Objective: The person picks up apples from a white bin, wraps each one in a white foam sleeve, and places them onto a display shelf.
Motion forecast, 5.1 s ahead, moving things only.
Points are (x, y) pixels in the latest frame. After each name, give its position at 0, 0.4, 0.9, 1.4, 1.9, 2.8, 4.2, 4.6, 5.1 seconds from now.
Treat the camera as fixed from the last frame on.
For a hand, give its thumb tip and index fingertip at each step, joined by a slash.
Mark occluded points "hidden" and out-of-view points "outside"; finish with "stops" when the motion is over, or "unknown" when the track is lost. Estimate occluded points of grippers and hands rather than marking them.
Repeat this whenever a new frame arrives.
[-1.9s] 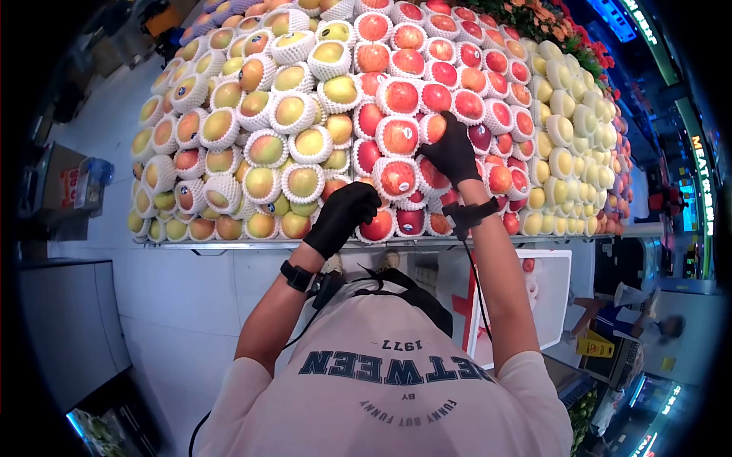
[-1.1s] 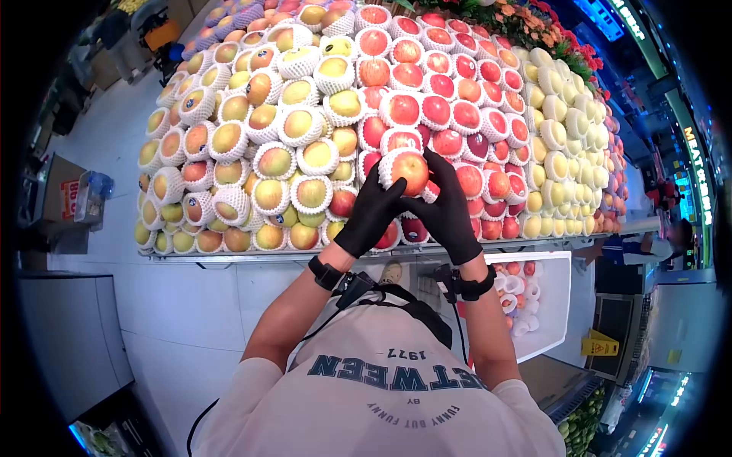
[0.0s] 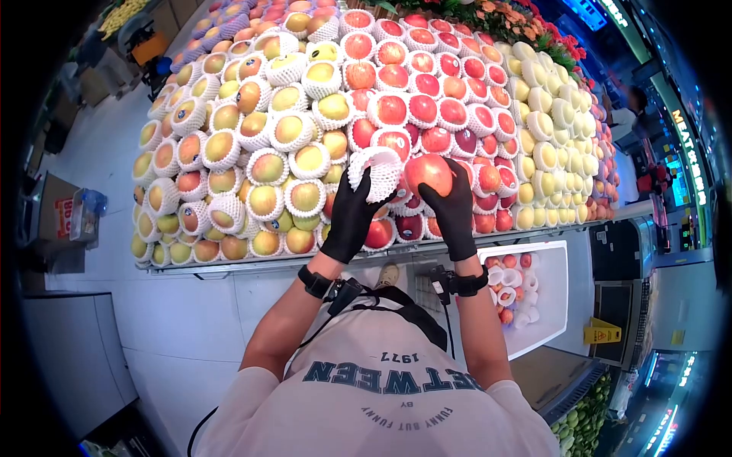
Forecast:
red apple: (429, 175) (433, 178) (444, 189) (528, 224) (536, 275) (516, 315) (527, 313) stops
white foam sleeve: (374, 173) (376, 179) (385, 181) (419, 196) (444, 224) (449, 231) (489, 287) (525, 276) (525, 276)
left hand: (392, 198)/(377, 165) (388, 203)/(375, 170) (398, 203)/(391, 174) (456, 211)/(454, 192) (484, 223)/(489, 224) (476, 266)/(481, 260) (522, 289)/(513, 286) (516, 281)/(505, 280) (494, 268)/(486, 286)
right hand: (421, 186)/(444, 160) (423, 191)/(439, 161) (428, 202)/(458, 168) (520, 229)/(527, 217) (534, 280)/(539, 271) (525, 311)/(520, 311) (519, 303)/(515, 298) (535, 303)/(538, 300) (506, 290)/(508, 286)

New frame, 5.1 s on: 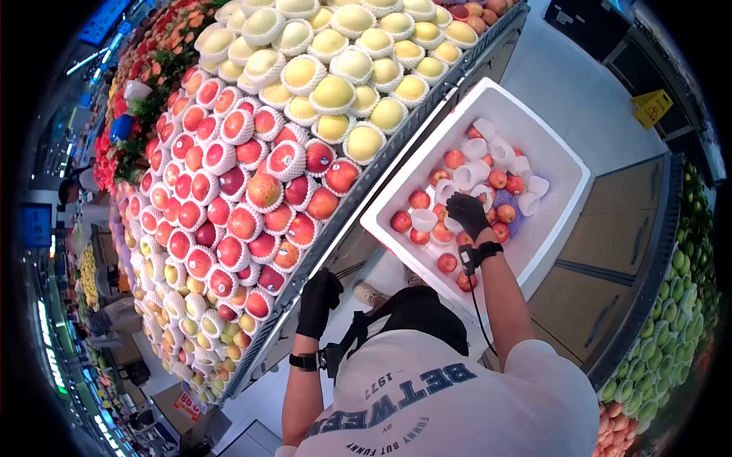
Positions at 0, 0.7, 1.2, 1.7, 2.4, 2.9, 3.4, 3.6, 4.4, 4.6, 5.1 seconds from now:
red apple: (264, 190) (264, 190) (264, 190) (264, 190) (253, 191) (211, 247) (214, 241) (216, 237) (204, 236) (204, 240) (214, 253)
white foam sleeve: (264, 192) (264, 192) (264, 192) (264, 192) (251, 197) (205, 251) (208, 251) (209, 248) (196, 291) (193, 304) (200, 315)
left hand: (324, 269)/(339, 288) (263, 287)/(277, 293) (224, 306)/(234, 306) (212, 312)/(221, 311) (221, 308)/(221, 302) (193, 270)/(197, 246) (216, 265)/(189, 247) (217, 264)/(193, 245) (205, 300)/(192, 290) (193, 315)/(190, 300) (204, 325)/(199, 311)
right hand: (450, 212)/(449, 204) (426, 213)/(423, 202) (373, 221)/(371, 218) (284, 218)/(264, 197) (255, 207)/(230, 193) (217, 265)/(180, 248) (201, 253)/(208, 234) (205, 255)/(208, 228) (203, 262)/(191, 223) (197, 258)/(198, 231) (214, 279)/(208, 256)

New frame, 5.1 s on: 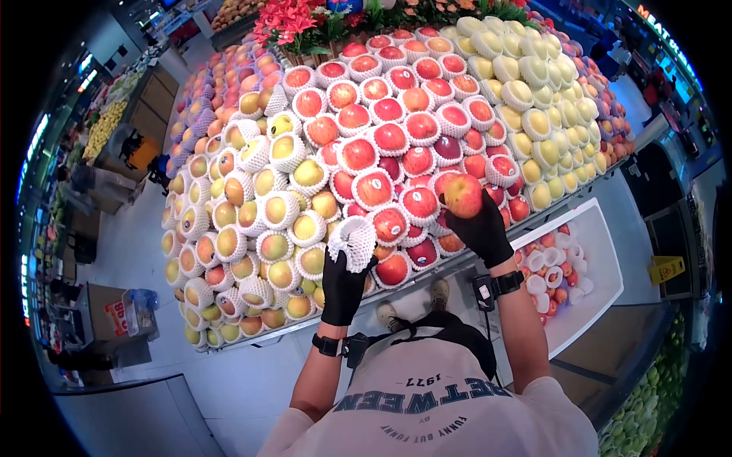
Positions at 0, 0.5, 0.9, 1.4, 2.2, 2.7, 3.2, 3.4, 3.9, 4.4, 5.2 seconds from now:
red apple: (462, 194) (531, 241) (565, 268) (568, 278) (580, 246) (581, 249) (581, 249) (581, 249) (581, 249) hidden hidden
white foam sleeve: (352, 241) (396, 231) (448, 232) (480, 250) (484, 265) (519, 265) (532, 277) (546, 282) (568, 237) (568, 237) hidden
left hand: (361, 256)/(355, 237) (402, 243)/(403, 224) (462, 233)/(466, 228) (498, 253)/(500, 255) (500, 282)/(501, 268) (545, 264)/(537, 256) (555, 281)/(546, 271) (549, 276)/(540, 269) (528, 277)/(521, 271) (484, 270)/(485, 275) (372, 234)/(377, 254)
right hand: (447, 216)/(457, 193) (542, 245)/(527, 234) (559, 279)/(567, 264) (562, 280)/(575, 273) (574, 249)/(582, 249) (566, 258)/(559, 256) (562, 273)/(553, 271) (568, 277)/(565, 281) (580, 260)/(579, 258) (559, 265)/(559, 260) (529, 190)/(529, 188)

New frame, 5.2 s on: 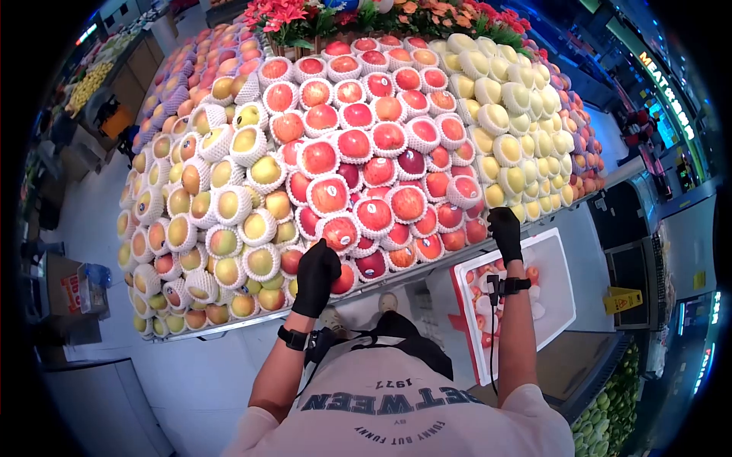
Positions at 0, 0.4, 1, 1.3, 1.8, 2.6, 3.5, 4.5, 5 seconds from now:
red apple: (452, 129) (449, 130) (457, 124) (405, 165) (371, 208) (376, 210) (394, 196) (428, 229) (474, 279)
white foam sleeve: (451, 131) (445, 131) (448, 126) (392, 167) (361, 203) (366, 196) (341, 202) (318, 238) (338, 254)
left hand: (321, 243)/(324, 264) (310, 234)/(313, 254) (332, 237)/(340, 243) (348, 215)/(355, 198) (357, 213)/(360, 196) (360, 205)/(357, 197) (333, 205)/(326, 190) (325, 261)/(308, 233) (339, 281)/(341, 257)
right hand: (490, 215)/(490, 213) (450, 148)/(452, 117) (449, 139)/(458, 107) (395, 186)/(409, 140) (379, 212)/(383, 180) (383, 213)/(397, 196) (385, 218)/(399, 175) (403, 250)/(420, 223) (459, 293)/(469, 273)

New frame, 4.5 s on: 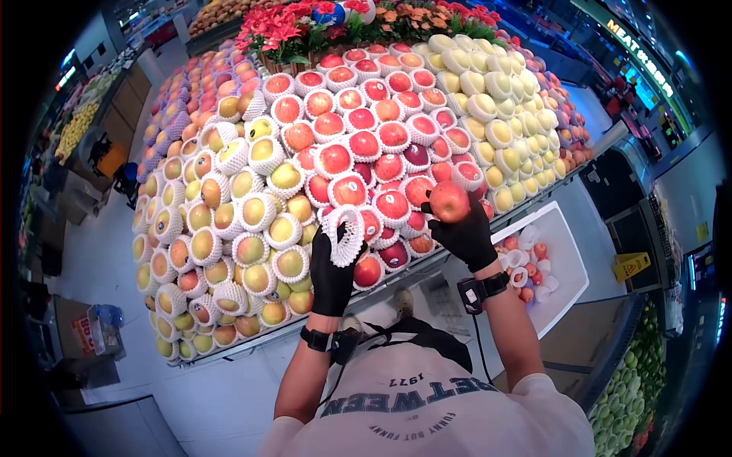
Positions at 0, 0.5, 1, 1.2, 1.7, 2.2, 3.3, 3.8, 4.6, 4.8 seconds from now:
red apple: (448, 202) (489, 244) (531, 288) (537, 296) (537, 292) (547, 283) (540, 250) stops
white foam sleeve: (343, 233) (371, 247) (425, 245) (459, 245) (490, 253) (481, 250) (509, 278) (546, 283) stops
left hand: (359, 246)/(341, 221) (376, 262)/(373, 240) (434, 260)/(436, 251) (459, 251)/(464, 250) (494, 258)/(494, 255) (485, 262)/(486, 262) (514, 282)/(506, 275) (510, 273)/(506, 275) (430, 260)/(428, 277) (381, 266)/(381, 286)
right hand: (429, 224)/(440, 198) (482, 260)/(487, 242) (525, 299)/(536, 281) (531, 301)/(539, 289) (532, 292)/(542, 288) (545, 279)/(550, 279) (518, 276)/(514, 272) (551, 283)/(556, 286) (516, 297)/(516, 293) (514, 285)/(510, 279)

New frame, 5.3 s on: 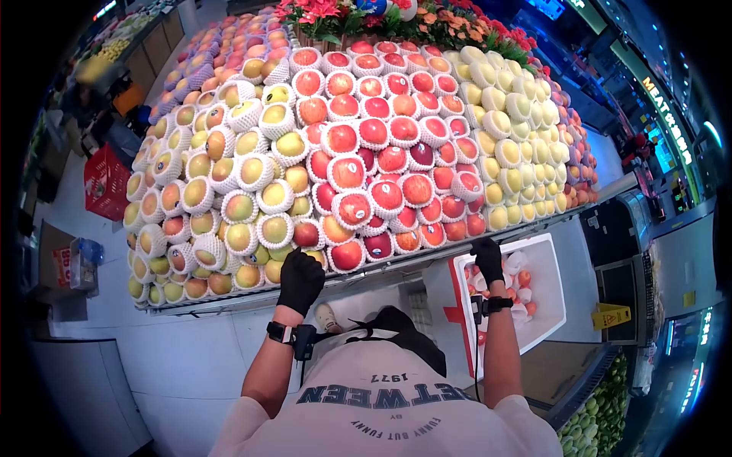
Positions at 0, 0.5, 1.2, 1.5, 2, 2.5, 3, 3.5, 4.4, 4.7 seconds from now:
red apple: (433, 128) (433, 128) (445, 120) (441, 142) (430, 174) (422, 183) (416, 175) (427, 168) (458, 182) (462, 215)
white foam sleeve: (432, 130) (432, 130) (437, 124) (436, 142) (426, 169) (419, 180) (402, 160) (378, 168) (321, 204) (332, 213)
left hand: (307, 258)/(302, 274) (302, 218)/(299, 242) (340, 189)/(338, 208) (384, 175)/(394, 164) (422, 172)/(419, 165) (408, 175)/(419, 170) (397, 172)/(394, 165) (376, 169)/(378, 161) (350, 230)/(348, 209) (342, 232)/(342, 234)
right hand: (473, 243)/(472, 244) (456, 163)/(459, 154) (433, 132)/(447, 108) (434, 149)/(445, 127) (439, 174)/(442, 150) (440, 167)/(433, 162) (408, 190)/(426, 163) (414, 185)/(435, 149) (436, 200)/(450, 181) (446, 231)/(461, 217)

